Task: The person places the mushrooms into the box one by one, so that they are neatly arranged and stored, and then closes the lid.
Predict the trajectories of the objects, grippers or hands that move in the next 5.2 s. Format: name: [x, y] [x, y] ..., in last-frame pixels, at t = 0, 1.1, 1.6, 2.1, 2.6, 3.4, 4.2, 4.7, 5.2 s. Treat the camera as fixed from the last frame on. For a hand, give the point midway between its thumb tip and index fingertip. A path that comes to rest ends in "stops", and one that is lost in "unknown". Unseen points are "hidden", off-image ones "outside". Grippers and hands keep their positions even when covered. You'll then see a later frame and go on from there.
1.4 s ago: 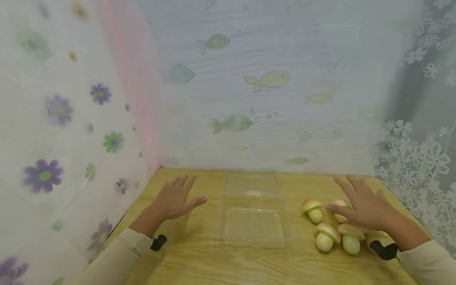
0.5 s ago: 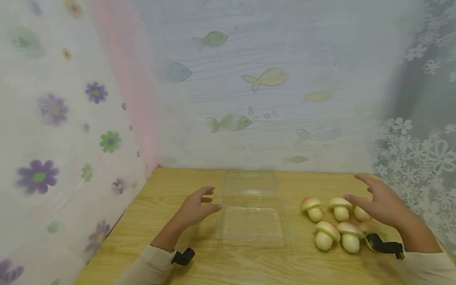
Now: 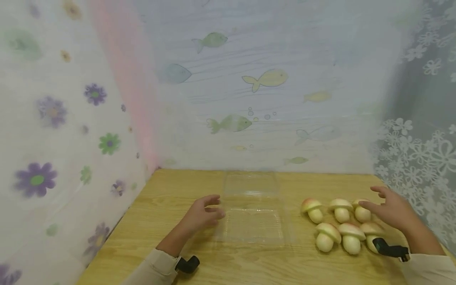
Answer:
cream toy mushroom: [373, 236] [373, 236] [372, 229] [371, 223] [370, 216] [331, 187] [294, 181] [271, 185] [254, 193]
right hand: [363, 193] [370, 210] unknown

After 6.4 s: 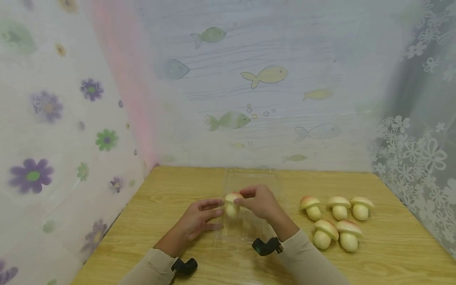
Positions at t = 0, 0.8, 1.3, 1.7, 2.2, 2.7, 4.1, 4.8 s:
right hand: [234, 197] [232, 202] [234, 202] [234, 203] [234, 202] [235, 197] [270, 194] [317, 191]

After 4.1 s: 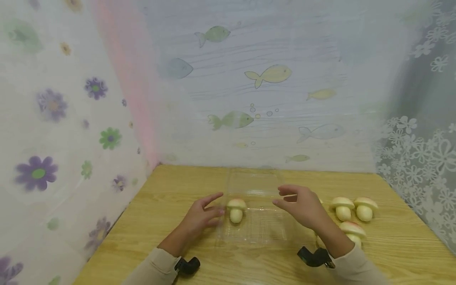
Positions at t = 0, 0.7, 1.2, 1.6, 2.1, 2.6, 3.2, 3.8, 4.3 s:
left hand: [221, 202] [224, 205] [226, 212] stops
right hand: [273, 194] [321, 192] [340, 199] [343, 208] [346, 215] [349, 221] [350, 223] [353, 218] [352, 213]

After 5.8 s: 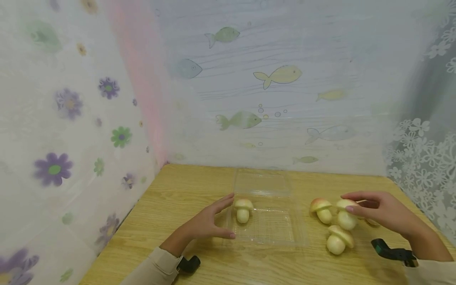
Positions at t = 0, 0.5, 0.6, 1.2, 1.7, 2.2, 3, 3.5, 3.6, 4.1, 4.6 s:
cream toy mushroom: [347, 215] [336, 208] [334, 206] [321, 198] [310, 188] [301, 188] [283, 186] [276, 192] [275, 193] [268, 198] [264, 203]
right hand: [344, 200] [333, 194] [331, 193] [318, 187] [305, 179] [298, 179] [280, 179] [273, 185] [271, 186] [264, 190] [261, 195]

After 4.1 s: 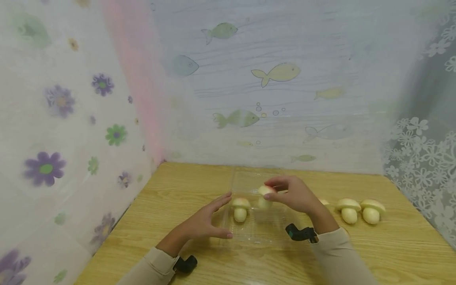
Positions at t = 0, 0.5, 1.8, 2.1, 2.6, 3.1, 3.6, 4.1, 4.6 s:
cream toy mushroom: [266, 197] [261, 202] [261, 212] stops
right hand: [262, 190] [259, 195] [257, 203] [258, 203] [260, 206] [261, 206] [261, 205] stops

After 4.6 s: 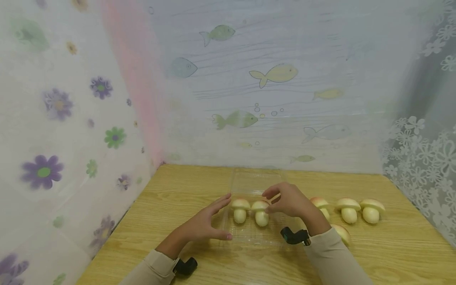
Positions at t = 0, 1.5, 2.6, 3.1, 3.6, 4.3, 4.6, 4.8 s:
cream toy mushroom: [341, 235] [341, 235] [341, 235] [334, 238] [334, 235] [331, 227] [328, 218] [324, 210]
right hand: [262, 203] [301, 202] [335, 220] [335, 226] [334, 223] [330, 214] [328, 207] [325, 201]

